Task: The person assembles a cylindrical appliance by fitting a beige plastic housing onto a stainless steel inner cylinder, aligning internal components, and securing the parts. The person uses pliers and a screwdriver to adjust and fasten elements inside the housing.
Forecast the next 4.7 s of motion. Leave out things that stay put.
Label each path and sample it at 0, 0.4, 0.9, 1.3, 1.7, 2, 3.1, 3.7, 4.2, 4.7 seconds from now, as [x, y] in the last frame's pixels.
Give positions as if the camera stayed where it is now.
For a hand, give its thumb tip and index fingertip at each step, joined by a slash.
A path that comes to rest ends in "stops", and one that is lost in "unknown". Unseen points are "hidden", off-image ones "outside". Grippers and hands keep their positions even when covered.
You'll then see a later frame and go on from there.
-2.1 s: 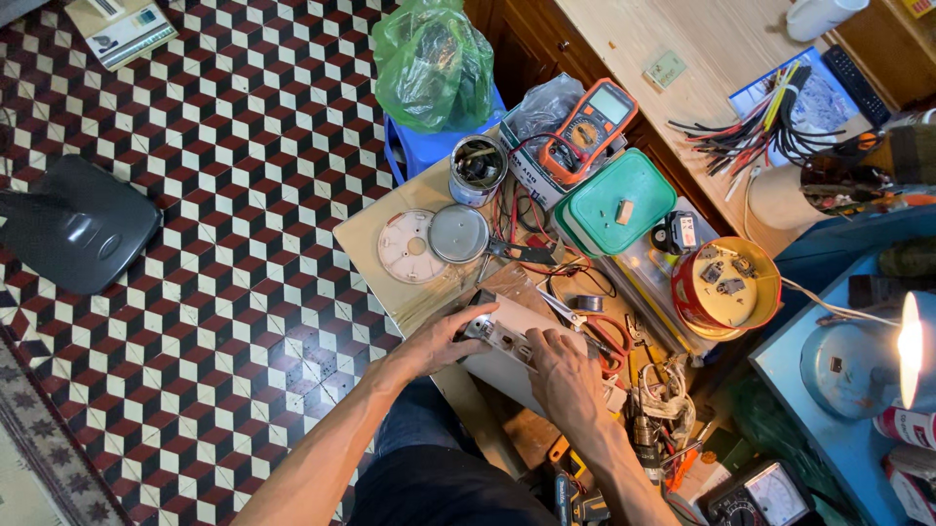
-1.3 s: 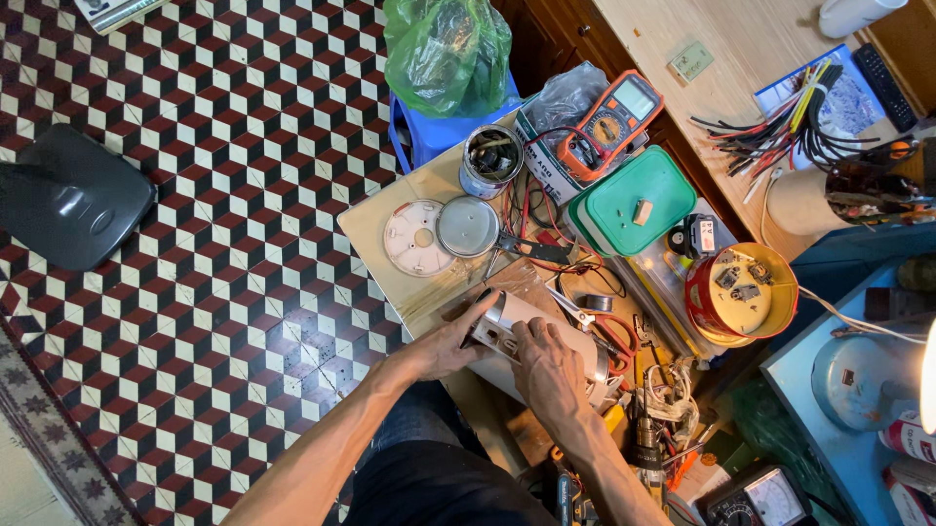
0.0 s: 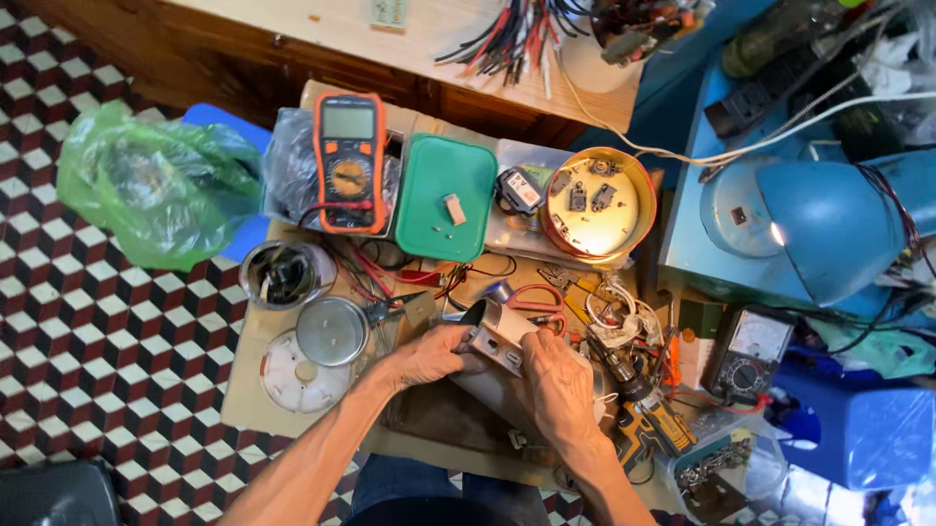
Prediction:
left hand: [484, 363]/[507, 349] [475, 386]/[478, 375] [474, 389]/[475, 374] [475, 388]/[476, 373] [475, 389]/[480, 368] [478, 383]/[486, 362] [478, 381]/[480, 369] stops
right hand: [516, 382]/[530, 352] [507, 392]/[515, 367] [508, 392]/[516, 370] [508, 398]/[515, 372] [512, 400]/[515, 371] [518, 395]/[518, 369] [527, 368]/[557, 364] [520, 399]/[529, 369] [514, 403]/[522, 367] [511, 396]/[521, 373]

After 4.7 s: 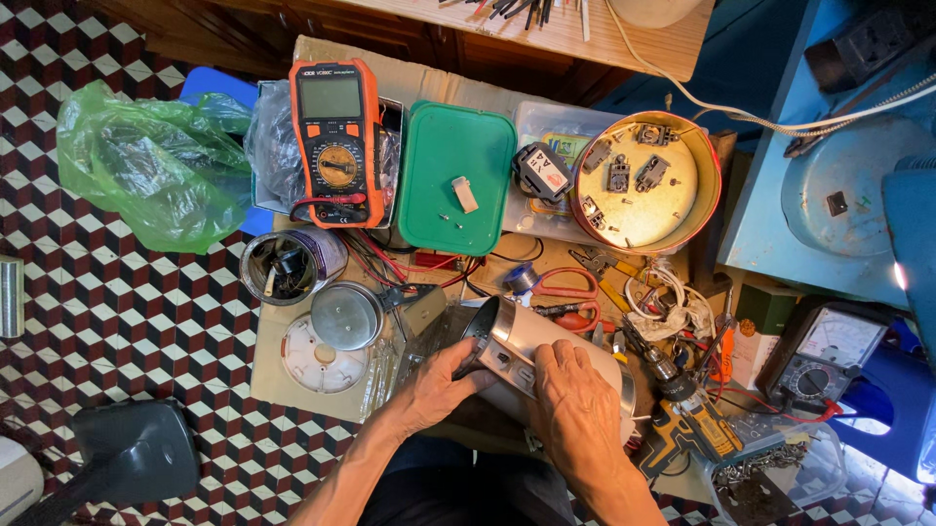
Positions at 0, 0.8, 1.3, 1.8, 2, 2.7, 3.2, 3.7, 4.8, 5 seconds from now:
beige and steel kettle body: [547, 371] [547, 372] [548, 380] [536, 402] [539, 407] [538, 401] [545, 394] [540, 383] [541, 371] [541, 368]
left hand: [491, 378]/[496, 358] [488, 378]/[492, 355] [496, 365]/[509, 363] [477, 393]/[493, 379] [478, 395]/[493, 380] [484, 393]/[496, 379] [491, 385]/[513, 361] [493, 364]/[512, 341] [474, 357]/[483, 326] [484, 335]/[486, 313]
right hand: [530, 393]/[542, 369] [529, 393]/[543, 364] [525, 402]/[533, 374] [592, 506]/[634, 458] [566, 492]/[604, 446] [577, 474]/[598, 438] [572, 462]/[583, 416] [587, 452]/[597, 385] [591, 422]/[601, 362] [589, 410]/[597, 349]

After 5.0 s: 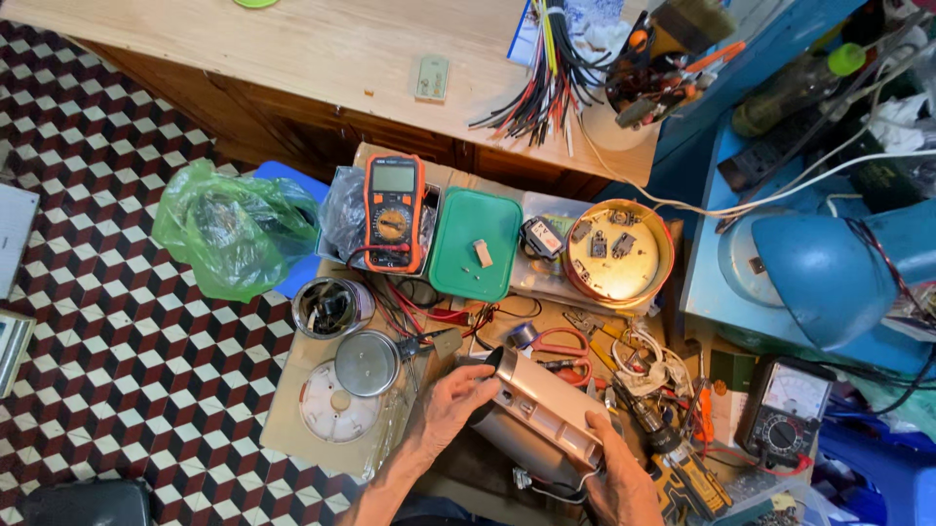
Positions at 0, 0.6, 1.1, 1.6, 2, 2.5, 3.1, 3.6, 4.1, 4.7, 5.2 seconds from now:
beige and steel kettle body: [541, 419] [535, 421] [535, 425] [535, 426] [537, 427] [537, 428] [538, 427] [537, 432] [539, 429] [521, 407] [518, 406]
small silver screw: [477, 278] [477, 278] [476, 280] [491, 317] [498, 397] [495, 396] [499, 393] hidden hidden hidden hidden
left hand: [492, 382]/[493, 368] [464, 280]/[463, 261] [480, 285]/[478, 269] [481, 320]/[478, 315] [491, 402]/[487, 394] [485, 397]/[483, 392] [489, 396]/[484, 389] [474, 397]/[476, 393] [547, 460]/[545, 448] [573, 407]/[569, 401] [587, 412]/[585, 405]
right hand: [585, 466]/[589, 404] [572, 463]/[588, 407] [579, 473]/[588, 415] [580, 490]/[593, 425] [582, 494]/[593, 426] [574, 479]/[591, 423] [576, 480]/[590, 424] [579, 494]/[591, 434] [583, 499]/[592, 435] [574, 460]/[583, 407] [567, 458]/[574, 414]

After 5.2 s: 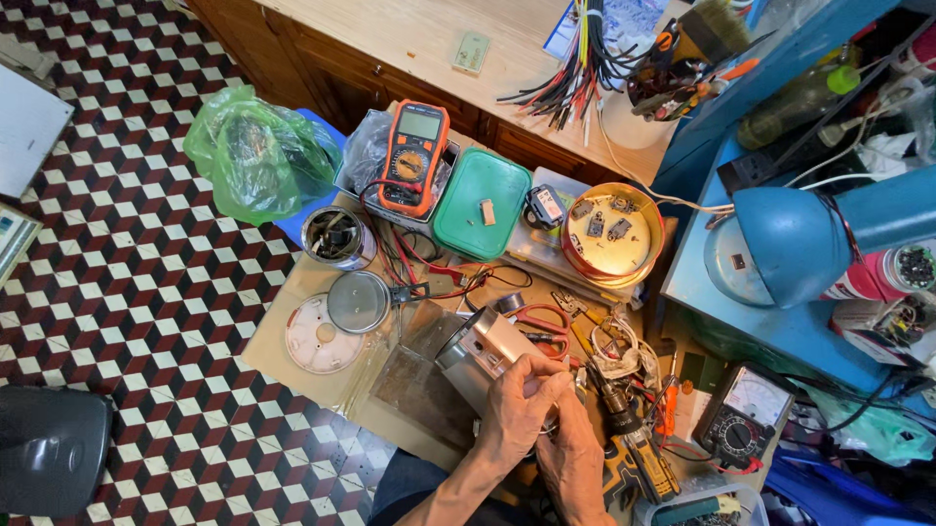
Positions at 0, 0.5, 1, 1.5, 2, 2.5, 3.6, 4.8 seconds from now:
beige and steel kettle body: [497, 368] [508, 380] [522, 384] [539, 382] [560, 390] [540, 398] [547, 401] [552, 436]
blue desk lamp: [816, 240] [816, 240] [816, 240] [816, 240] [874, 289] [868, 296] [824, 332] [824, 332]
left hand: [561, 378]/[561, 374] [493, 373]/[498, 374] [465, 319]/[459, 319] [567, 312]/[563, 301] [912, 303]/[909, 290] [919, 305]/[913, 285] [537, 311]/[528, 308] [574, 353]/[572, 349]
right hand: [535, 424]/[549, 383] [548, 437]/[566, 384] [547, 440]/[566, 397] [536, 412]/[561, 383] [568, 410]/[603, 374] [546, 422]/[576, 386] [541, 451]/[571, 436] [538, 453]/[571, 456]

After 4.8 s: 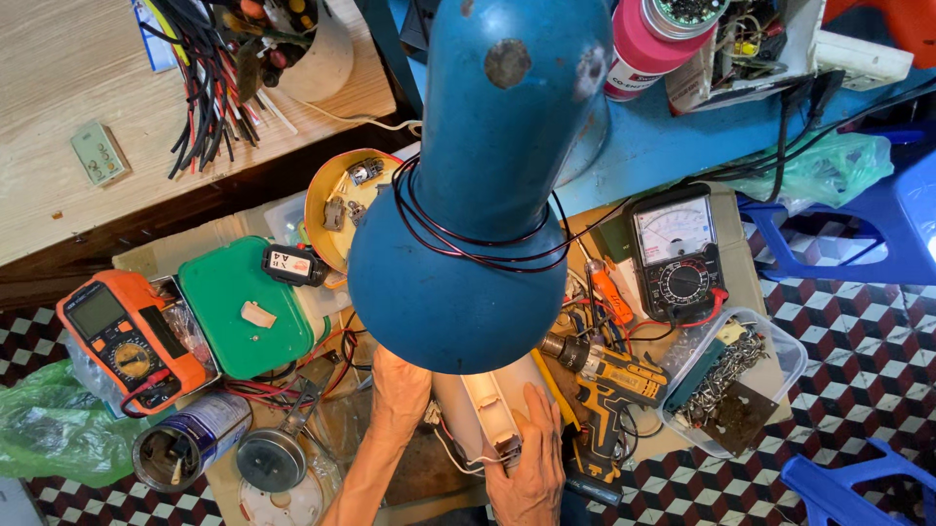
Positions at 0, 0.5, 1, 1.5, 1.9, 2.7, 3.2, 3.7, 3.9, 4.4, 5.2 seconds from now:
beige and steel kettle body: [486, 406] [483, 407] [484, 399] [488, 389] [486, 388] [483, 379] [478, 366] [484, 358] [481, 355] [490, 356] [500, 356]
red-handled scissors: [406, 320] [406, 320] [406, 320] [406, 320] [406, 320] [406, 320] [406, 320] [406, 320] [406, 320] [393, 329] [388, 374]
left hand: [432, 324]/[433, 315] [424, 326]/[421, 315] [433, 316]/[427, 295] [436, 311]/[437, 302] [436, 311]/[439, 301] [427, 313]/[442, 308] [339, 328]/[372, 305] [380, 347]/[384, 347] [397, 330]/[385, 323] [408, 339]/[393, 320] [400, 383]/[388, 369]
right hand: [485, 434]/[514, 411] [485, 433]/[516, 409] [487, 430]/[517, 408] [487, 426]/[521, 400] [487, 427]/[521, 402] [479, 430]/[517, 400] [487, 417]/[529, 376] [496, 398]/[543, 357] [492, 385]/[539, 339] [497, 380]/[548, 338] [511, 384]/[557, 345]

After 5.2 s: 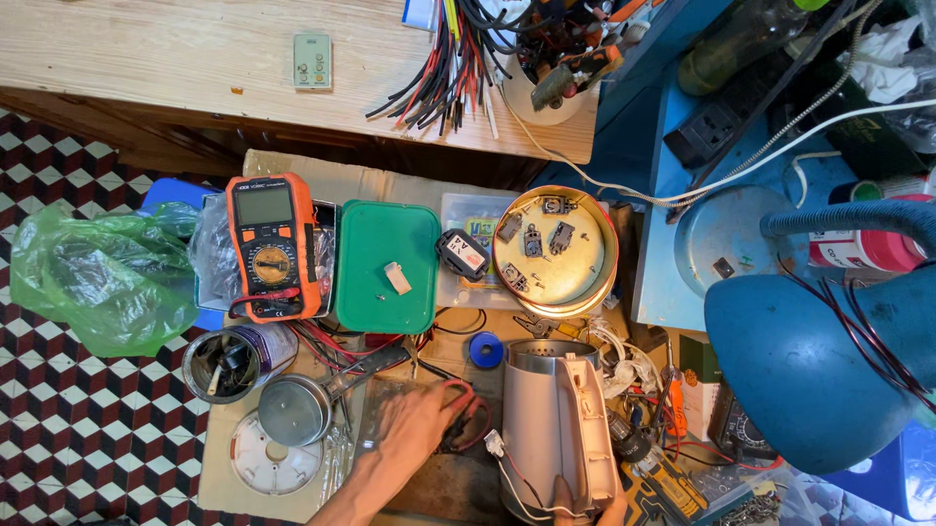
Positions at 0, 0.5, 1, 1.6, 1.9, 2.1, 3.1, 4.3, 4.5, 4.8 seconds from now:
beige and steel kettle body: [557, 430] [554, 445] [487, 471] [481, 485] [479, 490] [482, 495] [484, 499] [497, 487] [499, 481] [485, 459]
small silver screw: hidden hidden hidden hidden hidden hidden hidden [543, 402] [523, 385] [375, 287]
left hand: [452, 410]/[442, 389] [490, 379]/[510, 365] [395, 449]/[419, 436] [492, 390]/[501, 380] [531, 402]/[524, 381] [528, 409]/[522, 382] [552, 401]/[560, 390] [513, 385]/[532, 379] [493, 376]/[507, 363] [369, 299]/[365, 276]
right hand: [560, 461]/[616, 445] [553, 473]/[591, 464] [497, 511]/[508, 503] outside/[507, 518] outside/[507, 520] outside/[509, 522] outside/[510, 525] outside/[512, 492] [499, 514]/[508, 480] [496, 502]/[498, 471]

